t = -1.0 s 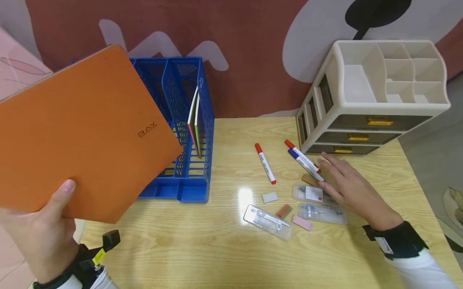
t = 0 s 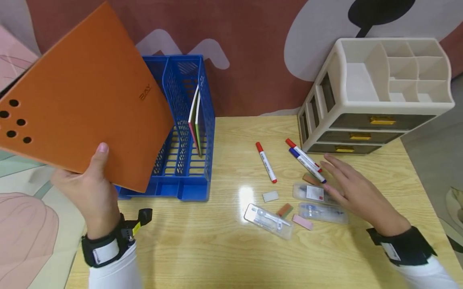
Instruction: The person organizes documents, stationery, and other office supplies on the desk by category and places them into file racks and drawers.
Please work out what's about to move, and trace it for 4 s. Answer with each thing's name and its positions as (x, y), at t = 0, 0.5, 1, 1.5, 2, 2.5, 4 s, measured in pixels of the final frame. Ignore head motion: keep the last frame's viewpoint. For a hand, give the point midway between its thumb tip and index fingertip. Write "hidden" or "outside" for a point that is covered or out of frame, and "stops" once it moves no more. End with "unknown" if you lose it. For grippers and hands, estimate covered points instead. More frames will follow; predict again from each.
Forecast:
orange folder: (93, 104) (100, 95) (109, 88) (134, 102) (145, 111) stops
left hand: (91, 135) (107, 123) (116, 116) (140, 130) (153, 137) (155, 138) (144, 163)
right hand: (325, 176) (328, 176) (333, 174) (333, 178) (333, 183) (333, 186) (337, 192)

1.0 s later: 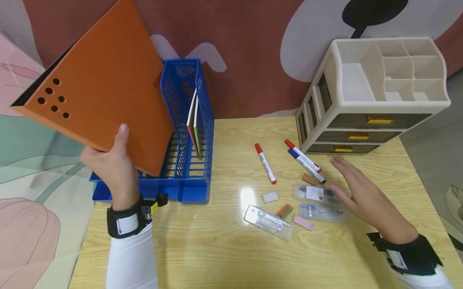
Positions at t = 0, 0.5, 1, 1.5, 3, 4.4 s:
orange folder: (109, 92) (133, 106) (144, 115) stops
clear compass case: (268, 222) (268, 222) (268, 222) (268, 222) (268, 222) (279, 228)
left hand: (115, 120) (139, 134) (152, 140) (154, 141) (142, 166) (293, 225)
right hand: (332, 174) (331, 177) (332, 183) (332, 186) (336, 192) (322, 202)

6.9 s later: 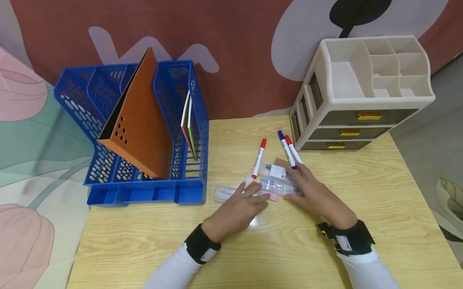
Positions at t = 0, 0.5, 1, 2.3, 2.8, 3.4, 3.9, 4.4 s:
translucent drawer with gold handle: (367, 117) (367, 117) (367, 117) hidden hidden (379, 135) stops
clear compass case: (233, 195) (240, 200) stops
left hand: (265, 206) (246, 189) (240, 192) (238, 197) (237, 196) unknown
right hand: (288, 180) (325, 158) (367, 132) unknown

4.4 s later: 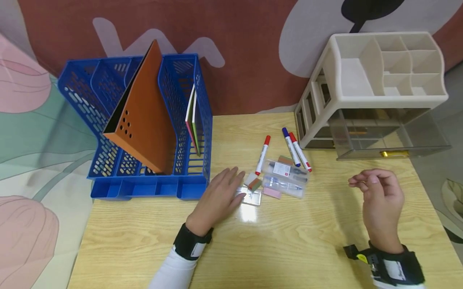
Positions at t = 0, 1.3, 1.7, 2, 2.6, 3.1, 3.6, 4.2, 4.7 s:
red-capped white marker: (263, 155) (263, 155) (264, 154) (264, 153) (263, 150) (265, 154) (263, 156) (265, 161) (275, 164)
left hand: (246, 184) (263, 159) (265, 156) (266, 157) (265, 163) (260, 167) (256, 165) (260, 167) (267, 168)
right hand: (369, 174) (304, 157) (303, 153) (304, 154) (302, 156) (300, 156) (291, 156) (274, 162) (283, 167)

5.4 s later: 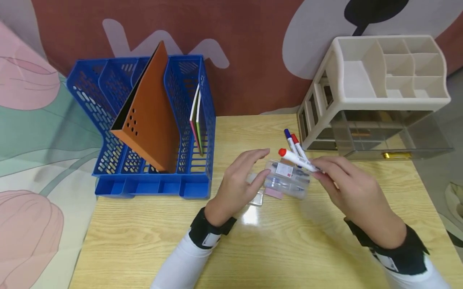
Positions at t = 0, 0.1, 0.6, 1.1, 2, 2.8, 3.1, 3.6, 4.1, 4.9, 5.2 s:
red-capped white marker: (300, 161) (311, 157) (361, 138) (377, 125) (369, 121) (355, 129) (350, 131) (343, 139) stops
left hand: (272, 162) (269, 161) (252, 157) (247, 160) (248, 177) (246, 181) (245, 181) (243, 181) (241, 181) (239, 178) (240, 177)
right hand: (316, 169) (324, 167) (374, 137) (398, 128) (380, 122) (358, 127) (354, 127) (354, 126) (357, 133) (364, 138) (343, 157)

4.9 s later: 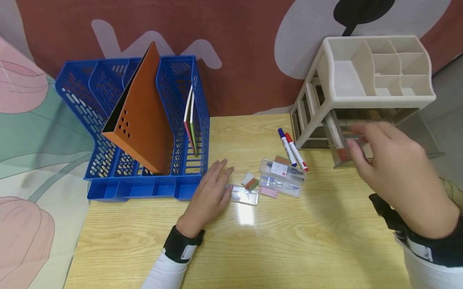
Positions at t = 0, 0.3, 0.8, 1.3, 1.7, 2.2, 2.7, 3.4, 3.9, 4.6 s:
blue-capped white marker: (287, 147) (287, 147) (287, 147) (287, 147) (287, 146) (284, 141) (280, 142) (276, 149) (274, 148) (263, 163)
left hand: (234, 178) (235, 177) (237, 175) (240, 170) unknown
right hand: (355, 136) (335, 154) (302, 174) (293, 161) (292, 155) (290, 153) (286, 154) (282, 153) (283, 155) (276, 163)

